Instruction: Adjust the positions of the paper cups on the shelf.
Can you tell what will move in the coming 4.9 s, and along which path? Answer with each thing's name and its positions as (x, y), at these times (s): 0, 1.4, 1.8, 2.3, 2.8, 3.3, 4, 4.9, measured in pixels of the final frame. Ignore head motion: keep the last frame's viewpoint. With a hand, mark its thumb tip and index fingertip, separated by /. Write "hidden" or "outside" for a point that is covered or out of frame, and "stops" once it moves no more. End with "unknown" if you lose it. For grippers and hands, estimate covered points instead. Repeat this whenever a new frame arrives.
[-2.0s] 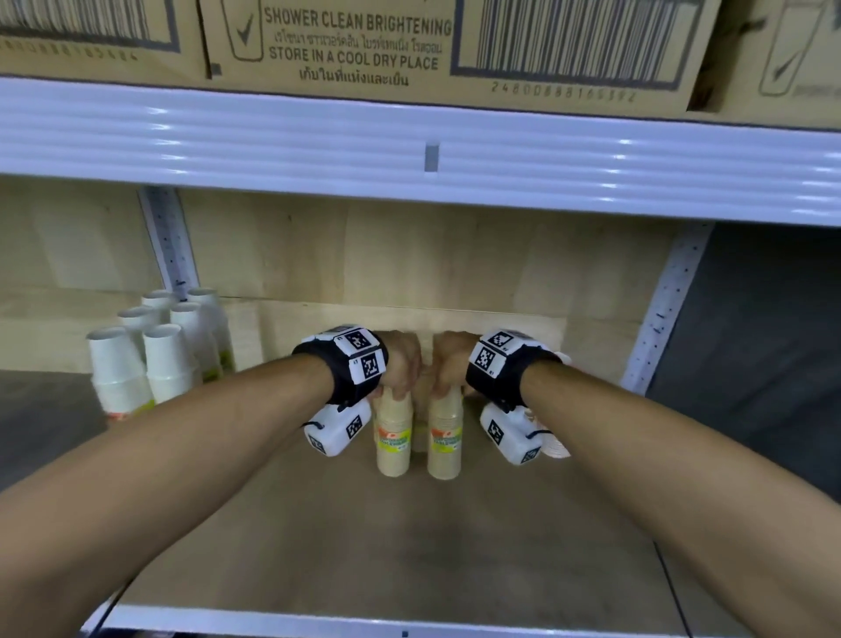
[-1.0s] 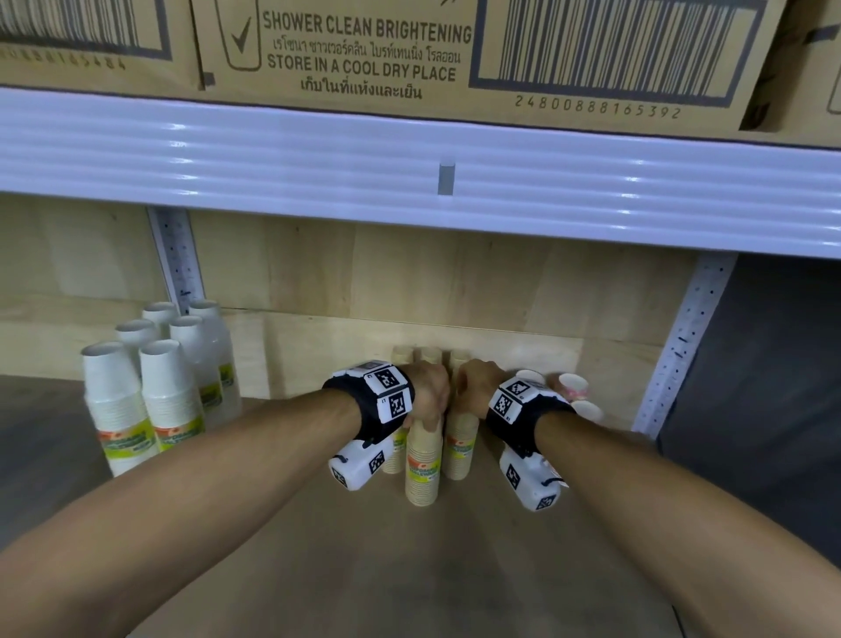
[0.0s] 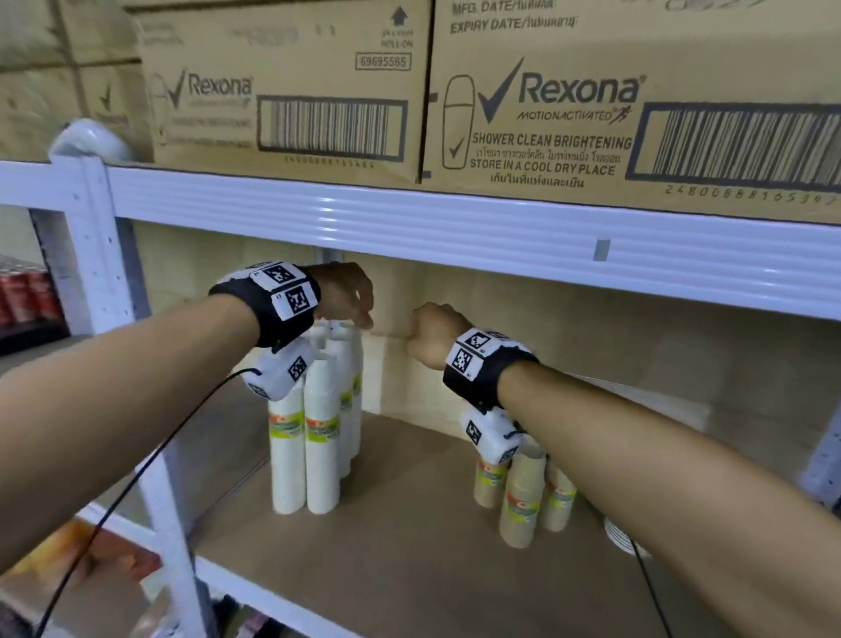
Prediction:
white paper cup stack: (286, 441) (332, 430) (399, 387) (420, 374) (414, 369) (389, 391) stops
white paper cup stack: (322, 435) (365, 434) (432, 389) (437, 361) (417, 347) (356, 368) stops
white paper cup stack: (313, 342) (313, 342) (313, 342) (313, 342) (313, 342) (313, 342) (313, 342) (303, 399)
white paper cup stack: (343, 405) (343, 405) (343, 405) (343, 405) (343, 405) (343, 405) (343, 405) (309, 388)
left hand: (376, 325)/(370, 313) (356, 354)/(360, 346) (410, 339)/(415, 329) (435, 332)/(440, 323) (432, 325)/(434, 324) (410, 299)/(409, 287) (312, 336)/(316, 333) (330, 345)/(334, 341)
right hand: (409, 345)/(418, 347) (363, 368)/(384, 358) (431, 352)/(451, 340) (451, 339)/(463, 329) (447, 330)/(456, 328) (424, 304)/(432, 290) (319, 335)/(336, 334) (339, 347)/(354, 344)

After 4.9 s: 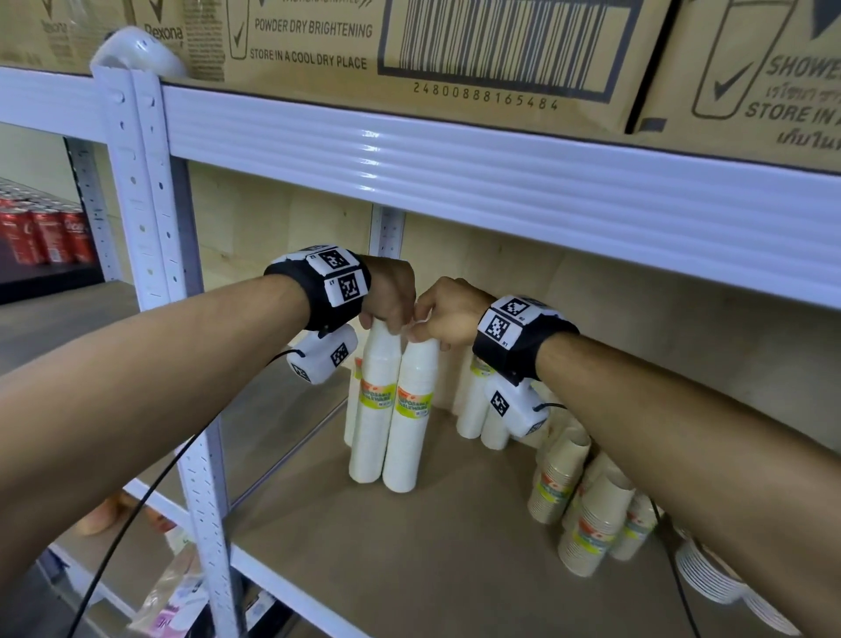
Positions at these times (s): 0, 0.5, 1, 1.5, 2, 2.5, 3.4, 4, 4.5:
white paper cup stack: (374, 401) (448, 391) (480, 383) (483, 373) (477, 367) (457, 379) (457, 379) (457, 379) hidden
white paper cup stack: (411, 409) (485, 400) (512, 395) (510, 386) (503, 382) (489, 388) stops
white paper cup stack: hidden (369, 387) (369, 387) (369, 387) (369, 387) (369, 387) (369, 387) (393, 383) (451, 403)
white paper cup stack: (405, 395) (405, 395) (405, 395) (405, 395) (405, 395) (405, 395) (405, 395) (425, 392) (480, 419)
left hand: (395, 331)/(397, 326) (464, 328)/(471, 322) (494, 330)/(506, 326) (503, 325)/(513, 322) (502, 331)/(511, 326) (486, 299)/(490, 289) (383, 311)/(387, 298) (413, 318)/(425, 309) (475, 334)/(490, 327)
right hand: (406, 335)/(420, 332) (486, 334)/(498, 330) (517, 340)/(527, 336) (513, 332)/(525, 333) (503, 330)/(517, 335) (486, 301)/(498, 287) (395, 318)/(398, 309) (425, 333)/(430, 312) (481, 352)/(494, 343)

